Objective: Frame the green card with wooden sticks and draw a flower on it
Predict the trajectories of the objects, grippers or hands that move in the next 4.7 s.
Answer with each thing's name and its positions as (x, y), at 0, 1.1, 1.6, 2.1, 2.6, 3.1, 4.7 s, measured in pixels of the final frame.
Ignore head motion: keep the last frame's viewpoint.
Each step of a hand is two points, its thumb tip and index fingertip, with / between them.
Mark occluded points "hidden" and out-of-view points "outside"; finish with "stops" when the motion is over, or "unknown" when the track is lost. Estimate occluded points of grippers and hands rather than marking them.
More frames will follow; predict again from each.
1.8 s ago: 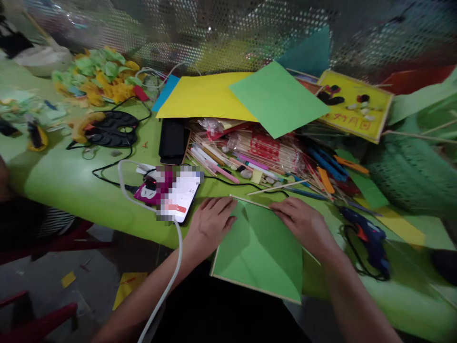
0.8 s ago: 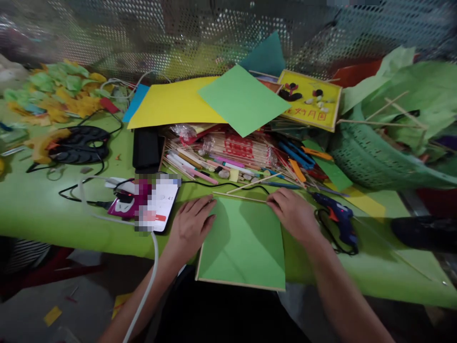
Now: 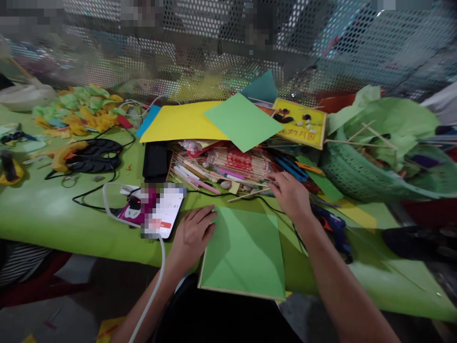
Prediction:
blue hot glue gun: (333, 227) (363, 214) (400, 227) (281, 215) (241, 211) (240, 212) hidden
left hand: (212, 223)/(219, 215) (219, 236)/(226, 224) (222, 239)/(230, 225) (218, 242)/(223, 228) stops
right hand: (271, 182)/(267, 179) (358, 233)/(381, 224) (387, 246)/(352, 233) (276, 229)/(270, 224) (242, 221)/(244, 226) (241, 222)/(244, 225) unknown

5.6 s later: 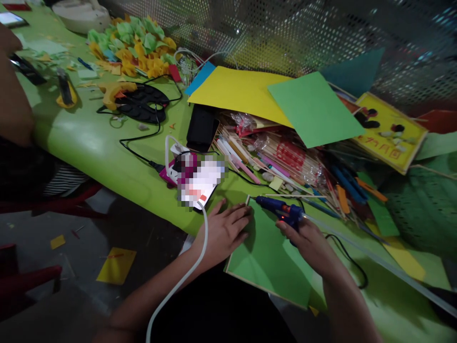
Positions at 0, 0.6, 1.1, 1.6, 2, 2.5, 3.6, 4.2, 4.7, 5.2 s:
blue hot glue gun: (283, 211) (287, 212) (291, 214) (291, 214) (294, 216) (288, 214) (294, 216) (292, 215) (302, 220) (298, 218)
right hand: (278, 221)/(275, 219) (279, 221)/(276, 220) (283, 223)/(281, 225) (284, 223)/(281, 224) (286, 224)/(284, 228) (280, 222)/(277, 217) (287, 225)/(284, 228) (285, 224)/(283, 223) (295, 231)/(293, 234) (290, 228)/(289, 229)

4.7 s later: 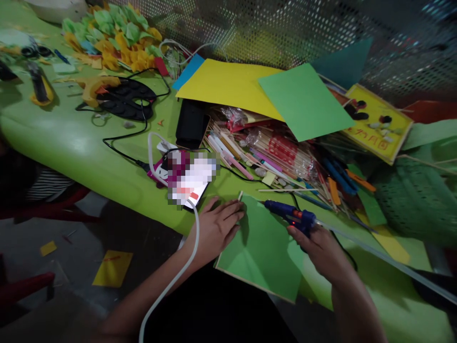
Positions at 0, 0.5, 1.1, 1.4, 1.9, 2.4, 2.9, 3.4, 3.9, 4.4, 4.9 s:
blue hot glue gun: (294, 214) (290, 213) (285, 211) (295, 215) stops
left hand: (240, 224)/(246, 216) (240, 224)/(246, 216) (240, 225)/(246, 216) (240, 224)/(247, 216) (235, 221)/(246, 214) (250, 232)/(255, 219) stops
right hand: (287, 225)/(286, 228) (283, 223)/(282, 224) (280, 221)/(279, 219) (287, 225)/(287, 229) (289, 226)/(288, 229) (289, 226)/(286, 228) (287, 226)/(288, 228) (290, 225)/(284, 222) (290, 226)/(286, 224) stops

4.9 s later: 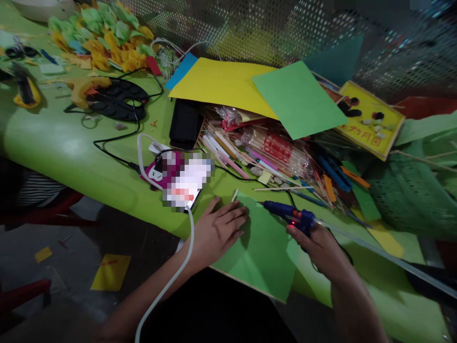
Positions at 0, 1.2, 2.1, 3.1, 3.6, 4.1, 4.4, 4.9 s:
left hand: (244, 231)/(249, 220) (260, 255)/(265, 234) (256, 252)/(261, 235) (262, 263)/(269, 239) (261, 261)/(269, 236) (265, 265)/(272, 237) stops

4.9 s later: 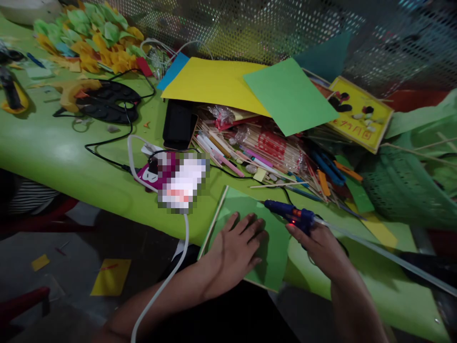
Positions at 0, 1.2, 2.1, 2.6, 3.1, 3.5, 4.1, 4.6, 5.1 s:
blue hot glue gun: (294, 214) (294, 215) (301, 218) (305, 220) (294, 215) (303, 219) (311, 221) stops
left hand: (262, 260)/(268, 234) (267, 264)/(274, 236) (266, 262)/(274, 237) (271, 266)/(278, 240) stops
right hand: (286, 223)/(285, 223) (287, 224)/(285, 222) (293, 226)/(292, 228) (296, 228)/(293, 229) (287, 224)/(284, 224) (293, 227)/(291, 227) (301, 230)/(298, 233) (295, 229)/(292, 227) (297, 230)/(294, 228)

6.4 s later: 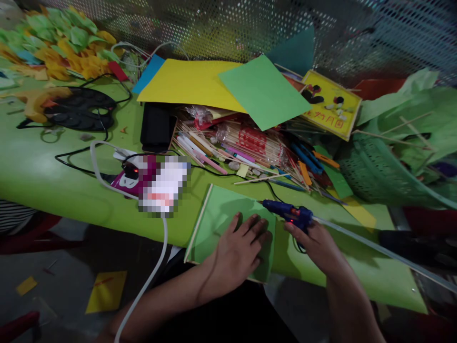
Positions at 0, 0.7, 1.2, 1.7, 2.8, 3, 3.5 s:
blue hot glue gun: (292, 212) (293, 213) (291, 212) (300, 215) (307, 218) (303, 217) (307, 219)
right hand: (285, 222)/(283, 223) (285, 222)/(284, 223) (285, 222)/(283, 222) (292, 225)/(290, 227) (299, 227)/(299, 232) (295, 226)/(293, 227) (298, 227)/(296, 229)

